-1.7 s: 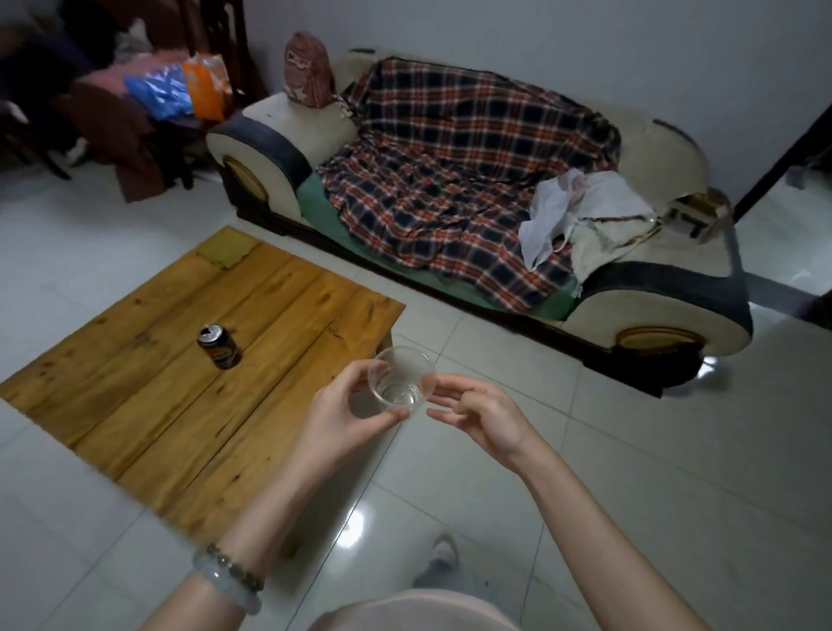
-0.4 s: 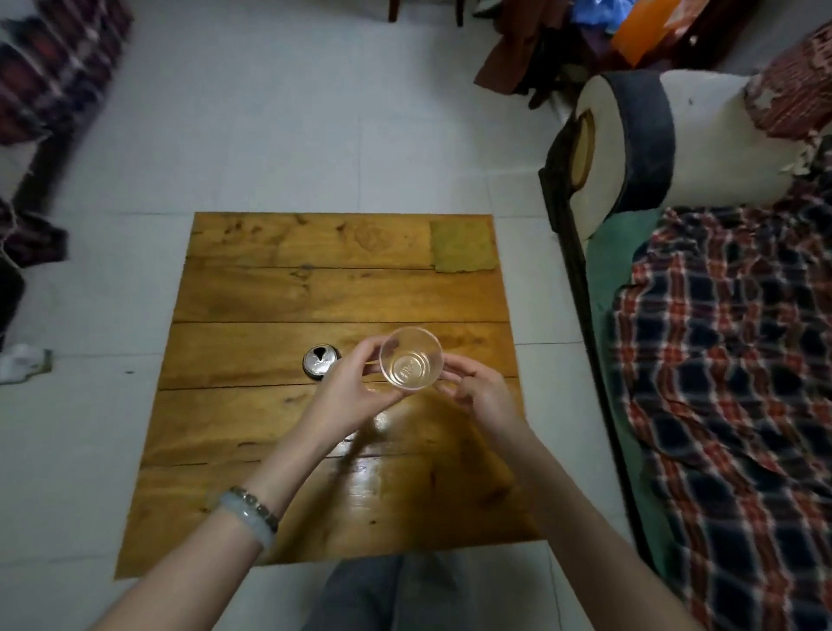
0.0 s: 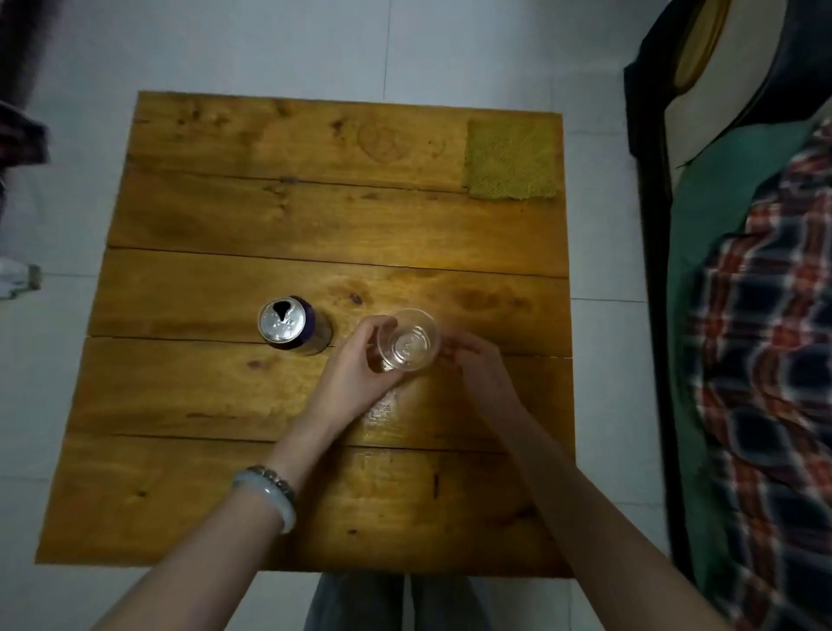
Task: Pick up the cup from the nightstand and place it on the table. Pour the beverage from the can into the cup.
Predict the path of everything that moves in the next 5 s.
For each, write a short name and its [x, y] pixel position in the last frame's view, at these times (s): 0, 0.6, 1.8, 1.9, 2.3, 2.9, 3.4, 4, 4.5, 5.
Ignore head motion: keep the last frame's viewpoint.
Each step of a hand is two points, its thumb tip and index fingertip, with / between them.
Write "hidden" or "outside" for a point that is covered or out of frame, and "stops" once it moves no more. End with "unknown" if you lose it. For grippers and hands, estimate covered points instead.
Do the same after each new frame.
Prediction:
blue Pepsi can: [293, 325] [293, 325] [293, 325] [293, 325] [293, 325] [294, 335] [290, 336] [307, 310] [480, 352] [486, 353]
left hand: [417, 372]/[400, 324] [416, 369]/[403, 328] [297, 397]/[271, 341] [250, 382]/[223, 338] [262, 371]/[262, 314] [285, 422]/[270, 351] [283, 406]/[263, 344] [279, 410]/[248, 321] [445, 418]/[446, 366] [454, 415]/[464, 381]
right hand: [450, 362]/[425, 339] [444, 359]/[422, 338] [396, 337]/[383, 289] [351, 346]/[336, 302] [318, 379]/[316, 320] [296, 368]/[302, 311] [267, 362]/[283, 317] [254, 355]/[303, 275] [445, 396]/[488, 314] [467, 392]/[481, 326]

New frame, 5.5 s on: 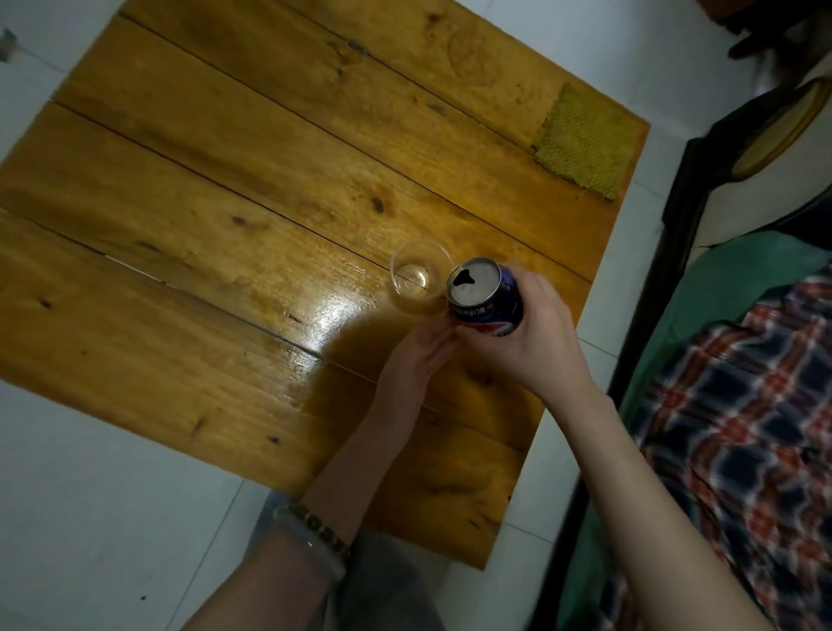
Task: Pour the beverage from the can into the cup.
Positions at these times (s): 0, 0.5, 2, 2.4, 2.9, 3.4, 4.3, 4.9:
blue Pepsi can: [485, 297] [476, 287] [467, 286] stops
left hand: [430, 332]/[462, 314] [424, 311]/[445, 306] [431, 317]/[457, 300] [431, 317]/[457, 299] [435, 319]/[455, 302] [437, 316]/[458, 301] [438, 316]/[459, 300] [431, 320]/[456, 306]
right hand: [455, 327]/[490, 266] [453, 320]/[487, 255] [448, 320]/[482, 251] stops

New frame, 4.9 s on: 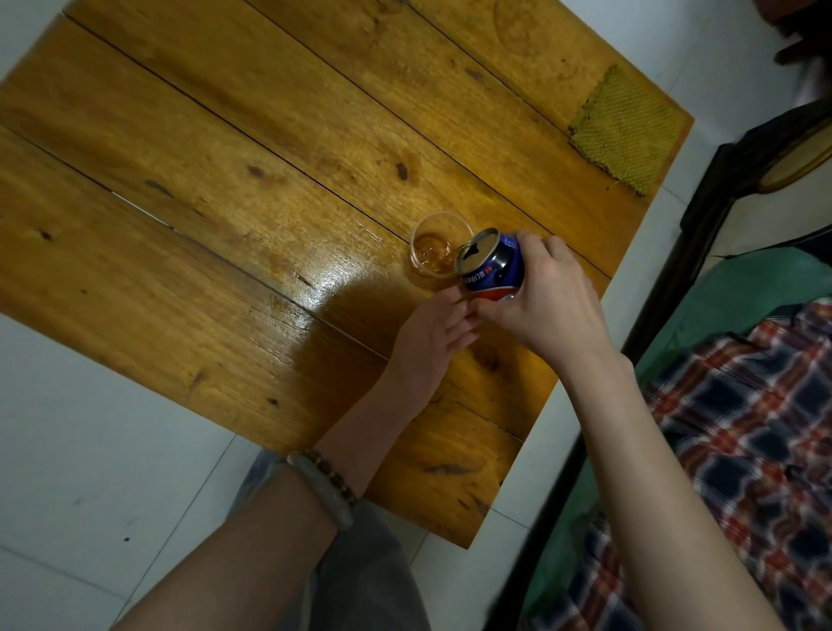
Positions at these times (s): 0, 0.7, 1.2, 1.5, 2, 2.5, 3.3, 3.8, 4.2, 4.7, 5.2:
left hand: [449, 298]/[475, 286] [461, 306]/[476, 300] [459, 307]/[474, 299] [473, 311]/[487, 287] [467, 309]/[489, 291] [468, 316]/[483, 294] [476, 317]/[484, 291] [458, 313]/[472, 306] unknown

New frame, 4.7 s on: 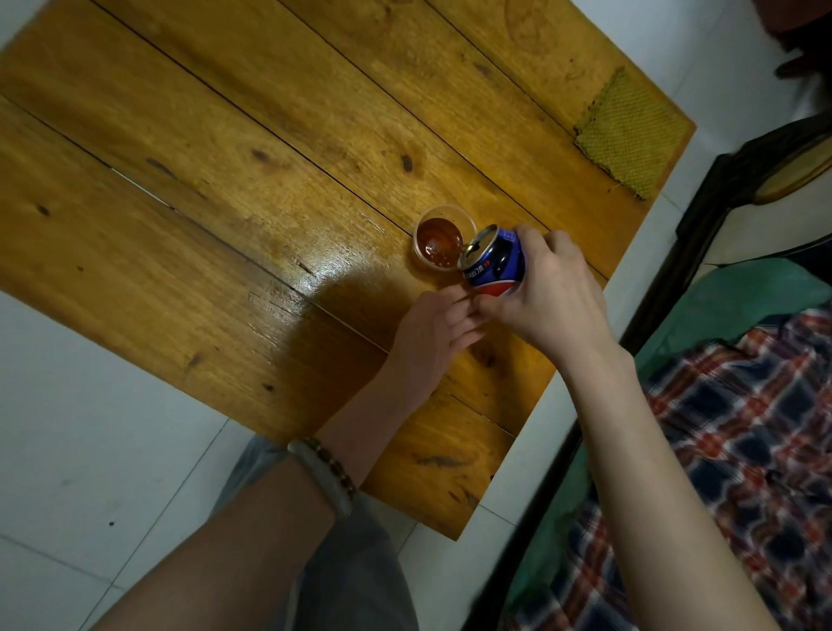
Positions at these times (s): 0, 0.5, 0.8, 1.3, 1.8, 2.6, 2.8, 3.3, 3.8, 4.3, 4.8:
blue Pepsi can: [493, 260] [492, 259] [493, 260] [491, 261] [493, 258] [412, 147] [361, 135] [338, 177] [341, 185] [337, 183] [249, 125]
left hand: [459, 311]/[488, 297] [463, 307]/[493, 287] [456, 298]/[485, 287] [448, 301]/[477, 293] [446, 304]/[468, 298] [352, 178]/[369, 145] [263, 158]/[316, 124] [267, 182]/[304, 163] [303, 193]/[307, 167] [355, 222]/[325, 157] [293, 195]/[232, 104]
right hand: [475, 296]/[513, 230] [474, 295]/[512, 226] [475, 296]/[513, 225] [472, 296]/[513, 223] [469, 293]/[513, 221] [357, 183]/[426, 98] [309, 172]/[375, 96] [297, 202]/[354, 152] [318, 220]/[360, 169] [353, 253]/[368, 202] [333, 241]/[308, 197]

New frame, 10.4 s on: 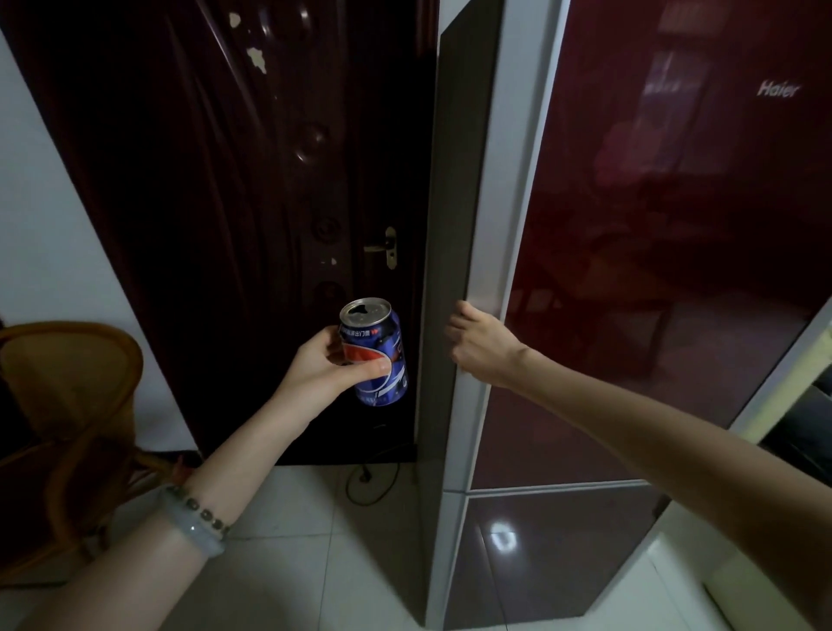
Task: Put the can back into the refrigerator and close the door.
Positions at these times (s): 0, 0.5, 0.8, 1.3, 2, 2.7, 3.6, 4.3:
blue Pepsi can: [373, 351] [405, 386] [500, 476] outside outside outside outside outside
dark red upper refrigerator door: [637, 260] [685, 306] [750, 341] outside outside outside outside outside
left hand: [389, 370]/[373, 332] [430, 420]/[410, 364] [525, 534]/[503, 425] outside outside outside outside outside
right hand: [495, 376]/[489, 368] [513, 430]/[517, 439] [599, 525]/[608, 541] outside outside outside outside outside

